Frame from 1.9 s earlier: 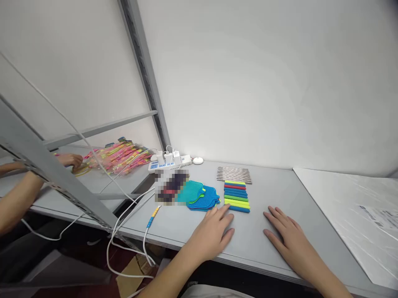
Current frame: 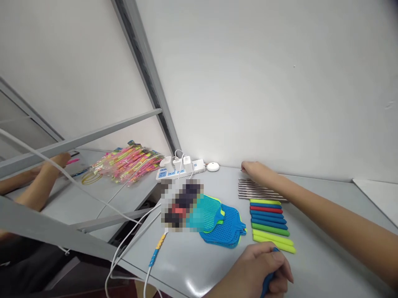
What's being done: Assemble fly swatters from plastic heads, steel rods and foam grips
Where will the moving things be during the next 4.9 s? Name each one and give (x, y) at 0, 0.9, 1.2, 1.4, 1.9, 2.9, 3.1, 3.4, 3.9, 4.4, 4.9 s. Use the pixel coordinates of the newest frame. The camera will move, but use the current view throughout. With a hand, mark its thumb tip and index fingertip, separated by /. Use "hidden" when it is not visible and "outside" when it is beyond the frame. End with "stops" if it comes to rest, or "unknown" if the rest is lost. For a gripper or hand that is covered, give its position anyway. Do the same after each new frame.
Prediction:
blue foam grip: (269, 277) (284, 266) (284, 267) (284, 268) (291, 279) outside outside outside outside outside hidden
telescopic steel rod: (244, 171) hidden hidden hidden hidden hidden hidden hidden outside outside outside
left hand: (282, 254)/(285, 274) (296, 274)/(297, 283) (296, 275)/(296, 287) (295, 275)/(296, 286) (304, 287)/(310, 280) (321, 286)/(325, 251) (358, 289)/(389, 286) outside (316, 292)/(330, 265) (203, 235)/(213, 215) (206, 229)/(214, 213)
right hand: (243, 170)/(244, 171) outside/(381, 220) outside/(383, 225) outside (299, 258)/(299, 293) (316, 268)/(310, 289) (327, 266)/(310, 287) (334, 286)/(302, 291) (296, 277)/(291, 291) (300, 295)/(297, 294) (313, 297)/(305, 282)

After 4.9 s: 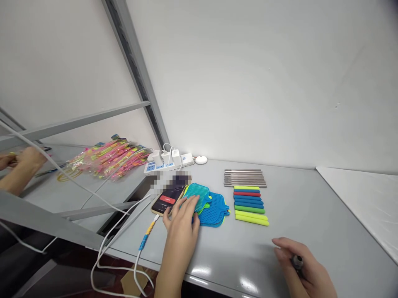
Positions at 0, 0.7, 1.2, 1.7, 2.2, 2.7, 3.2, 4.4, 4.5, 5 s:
telescopic steel rod: (298, 262) (296, 249) (293, 235) (268, 238) (268, 239) (269, 239) (274, 242) (259, 246) (257, 249) (251, 244)
blue mesh swatter head: (195, 197) (255, 223) (262, 208) (233, 199) (226, 204) (230, 203) (234, 199) (208, 214) (199, 220) (178, 209)
left hand: (193, 213)/(201, 199) (249, 248)/(272, 254) (267, 218)/(265, 214) (240, 209)/(244, 206) (239, 217)/(241, 212) (250, 220)/(254, 218) (256, 221)/(262, 222) (246, 239)/(249, 237) (239, 239)/(241, 236) (239, 235)/(244, 238)
right hand: (277, 252)/(272, 243) (286, 257)/(277, 253) (289, 247)/(282, 255) (282, 248)/(274, 254) (280, 252)/(273, 250) (279, 250)/(273, 250) (286, 248)/(287, 270) (277, 259)/(268, 253) (277, 261)/(267, 252) (274, 261)/(269, 259)

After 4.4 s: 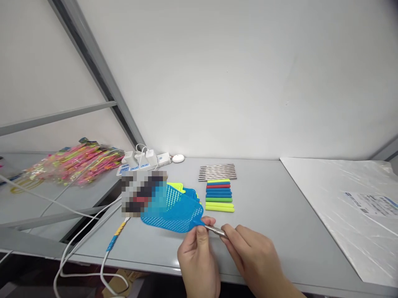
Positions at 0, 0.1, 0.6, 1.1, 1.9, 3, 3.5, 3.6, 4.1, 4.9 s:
blue foam grip: hidden hidden hidden (305, 267) (338, 249) outside hidden hidden hidden hidden
telescopic steel rod: (216, 231) (214, 233) (207, 230) (195, 238) (200, 217) (191, 183) (191, 172) (196, 172) (207, 177) (221, 210)
blue mesh swatter head: (171, 209) (160, 215) (139, 208) (93, 226) (75, 201) (65, 134) (90, 124) (95, 123) (112, 119) (142, 173)
left hand: (202, 226)/(209, 225) (195, 227)/(200, 224) (194, 223)/(202, 225) (160, 230)/(169, 229) (183, 211)/(196, 209) (206, 180)/(220, 182) (210, 173)/(219, 178) (212, 174)/(221, 179) (242, 193)/(256, 198) (163, 187)/(178, 195)
right hand: (228, 239)/(224, 236) (227, 241)/(222, 235) (224, 241)/(224, 241) (233, 250)/(246, 260) (262, 232)/(276, 239) (318, 223)/(324, 227) (297, 218)/(298, 221) (301, 222)/(300, 223) (274, 223)/(277, 229) (265, 233)/(266, 237)

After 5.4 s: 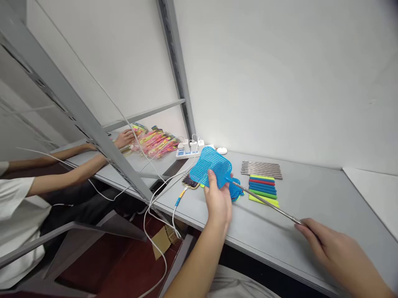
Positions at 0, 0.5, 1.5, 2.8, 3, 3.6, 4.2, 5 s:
blue foam grip: hidden (327, 263) (276, 214) (285, 211) (283, 215) (294, 227) hidden hidden
telescopic steel rod: (261, 201) (252, 206) (264, 181) (268, 197) (269, 201) (259, 209) (274, 219) (270, 218)
blue mesh swatter head: (210, 168) (203, 168) (225, 113) (233, 169) (229, 175) (198, 186) (226, 203) (229, 190)
left hand: (209, 171)/(216, 167) (209, 172)/(222, 171) (243, 121)/(251, 140) (254, 177)/(271, 179) (255, 186)/(270, 185) (229, 192)/(240, 198) (256, 207)/(264, 198) (262, 206)/(273, 207)

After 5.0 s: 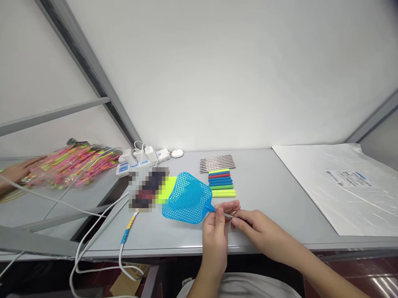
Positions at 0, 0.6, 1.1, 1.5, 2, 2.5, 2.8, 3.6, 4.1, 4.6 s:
blue foam grip: hidden (269, 207) hidden hidden hidden hidden (273, 191) stops
telescopic steel rod: (229, 216) (248, 186) (267, 172) hidden hidden hidden hidden hidden hidden hidden
blue mesh swatter head: (188, 199) (225, 156) (259, 158) stops
neon yellow foam grip: (224, 195) (224, 195) (224, 195) (224, 195) (227, 196) (227, 201) (227, 202) (225, 207) (237, 205) (231, 200)
telescopic steel rod: hidden (213, 154) (213, 154) (213, 154) (206, 157) (201, 154) (211, 141) (259, 176) (261, 169) (246, 161)
left hand: (220, 207)/(230, 203) (245, 189)/(250, 184) (233, 199)/(237, 194) (232, 205)/(236, 198) (238, 209)/(232, 202) (236, 207)/(229, 204) (232, 209)/(228, 206) (221, 208)/(222, 198) (237, 205)/(242, 200) (231, 203)/(237, 195)
right hand: (232, 219)/(233, 231) (261, 204)/(256, 192) (274, 185)/(270, 179) (256, 177)/(257, 173) (206, 155)/(207, 159) (204, 154)/(206, 156) (213, 140)/(212, 140) (269, 162)/(269, 179) (279, 156)/(276, 176) (273, 145)/(268, 173)

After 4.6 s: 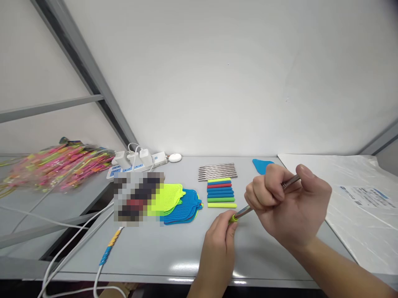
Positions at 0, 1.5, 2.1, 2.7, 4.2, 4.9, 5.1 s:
neon yellow foam grip: (233, 219) (233, 220) (231, 223) (226, 232) (247, 214) (269, 220) (274, 221)
telescopic steel rod: (264, 196) (242, 192) (236, 200) (229, 211) (232, 275) (234, 234) (232, 224)
neon yellow mesh swatter head: (165, 198) (165, 198) (165, 198) (165, 198) (216, 202) (183, 215) (186, 219)
left hand: (233, 223)/(240, 213) (211, 214)/(209, 203) (208, 209)/(207, 199) (187, 215)/(193, 205) (182, 236)/(176, 218) (192, 216)/(204, 208) (201, 219)/(215, 210)
right hand: (296, 164)/(286, 200) (233, 186)/(237, 209) (226, 193)/(231, 212) (221, 207)/(225, 224) (231, 226)/(218, 221) (228, 226)/(242, 232) (234, 217)/(240, 225)

